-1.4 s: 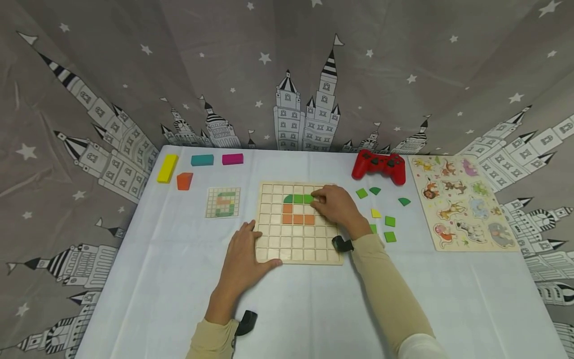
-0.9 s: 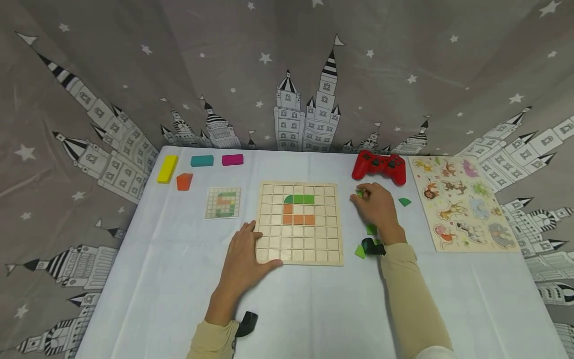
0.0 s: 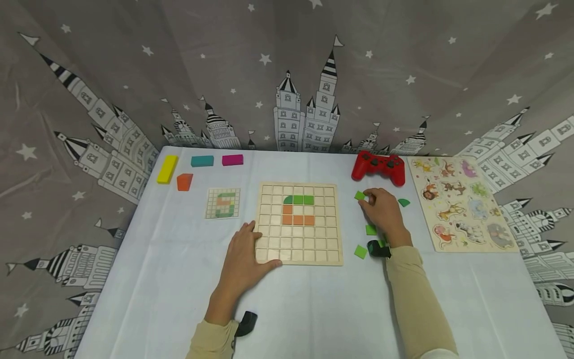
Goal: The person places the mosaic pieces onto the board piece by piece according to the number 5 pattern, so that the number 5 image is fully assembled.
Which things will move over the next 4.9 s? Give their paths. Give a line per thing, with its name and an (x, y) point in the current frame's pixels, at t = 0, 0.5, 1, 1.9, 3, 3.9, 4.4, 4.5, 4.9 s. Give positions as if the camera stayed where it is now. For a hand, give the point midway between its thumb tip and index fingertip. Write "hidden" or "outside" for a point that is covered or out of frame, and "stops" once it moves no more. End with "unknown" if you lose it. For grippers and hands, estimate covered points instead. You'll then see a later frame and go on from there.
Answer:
light green square tile: (360, 196) (359, 197) (334, 198) (320, 200) stops
right hand: (351, 197) (351, 198) (325, 198) (310, 201) (358, 208) (364, 215) (363, 215) (363, 215) (358, 215)

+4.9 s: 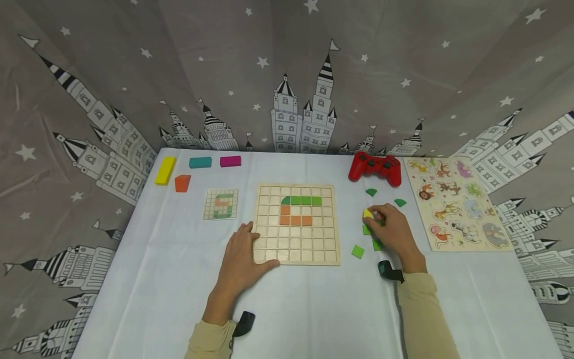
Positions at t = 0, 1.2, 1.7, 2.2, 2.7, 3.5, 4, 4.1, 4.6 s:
yellow quarter-circle tile: (368, 214) (319, 221) stops
right hand: (355, 215) (306, 221) (305, 222) (305, 222) (338, 222) (376, 237) stops

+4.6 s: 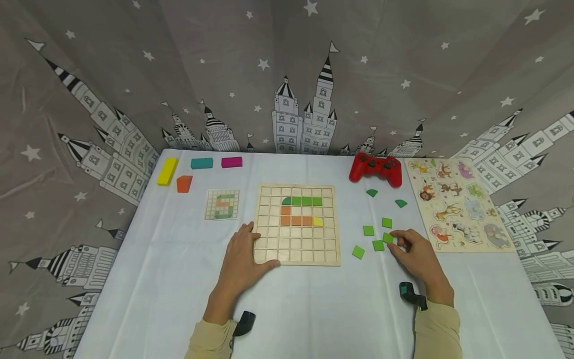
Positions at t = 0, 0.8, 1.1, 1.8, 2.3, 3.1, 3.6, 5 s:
light green square tile: (387, 238) (363, 229) (334, 230) (319, 232) stops
light green square tile: (378, 245) (378, 245) (378, 245) (378, 245) (378, 245) (378, 245) (378, 245) (351, 241)
right hand: (379, 240) (352, 231) (325, 231) (309, 233) (310, 233) (316, 232) (367, 243) (339, 243)

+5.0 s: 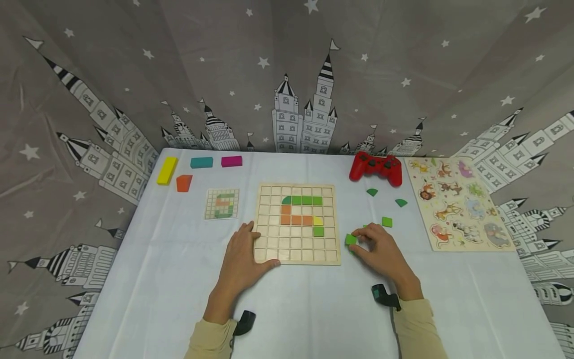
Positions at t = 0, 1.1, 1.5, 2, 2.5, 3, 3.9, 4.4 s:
light green square tile: (351, 240) (319, 242) stops
right hand: (339, 242) (309, 244) (308, 245) (308, 244) (308, 245) (307, 244) (307, 244) (335, 243)

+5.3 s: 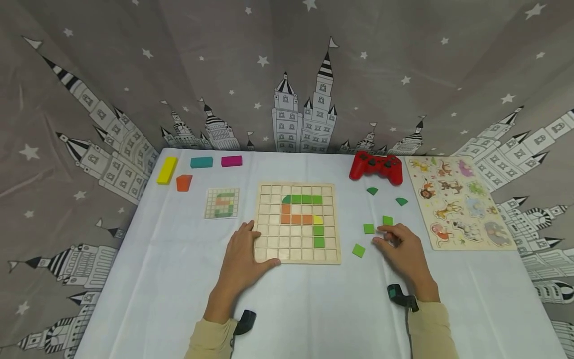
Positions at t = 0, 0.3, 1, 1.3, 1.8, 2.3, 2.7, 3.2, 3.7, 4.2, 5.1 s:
dark green quarter-circle tile: (401, 201) (401, 201) (396, 208) (396, 209) (399, 214) (402, 218) (398, 217) (399, 218) (339, 245) (323, 252) (321, 254)
right hand: (364, 233) (386, 210) (386, 211) (386, 211) (389, 212) (391, 217) (385, 218) (383, 218) (324, 246) (309, 254) (309, 255)

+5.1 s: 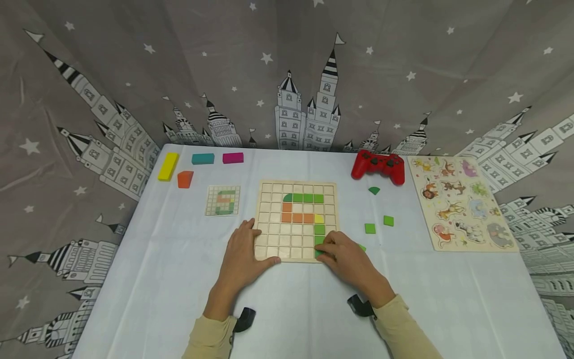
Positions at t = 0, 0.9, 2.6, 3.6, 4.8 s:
light green square tile: (362, 248) (360, 250) (309, 252) stops
right hand: (307, 253) (350, 253) (300, 252) (298, 253) (361, 227)

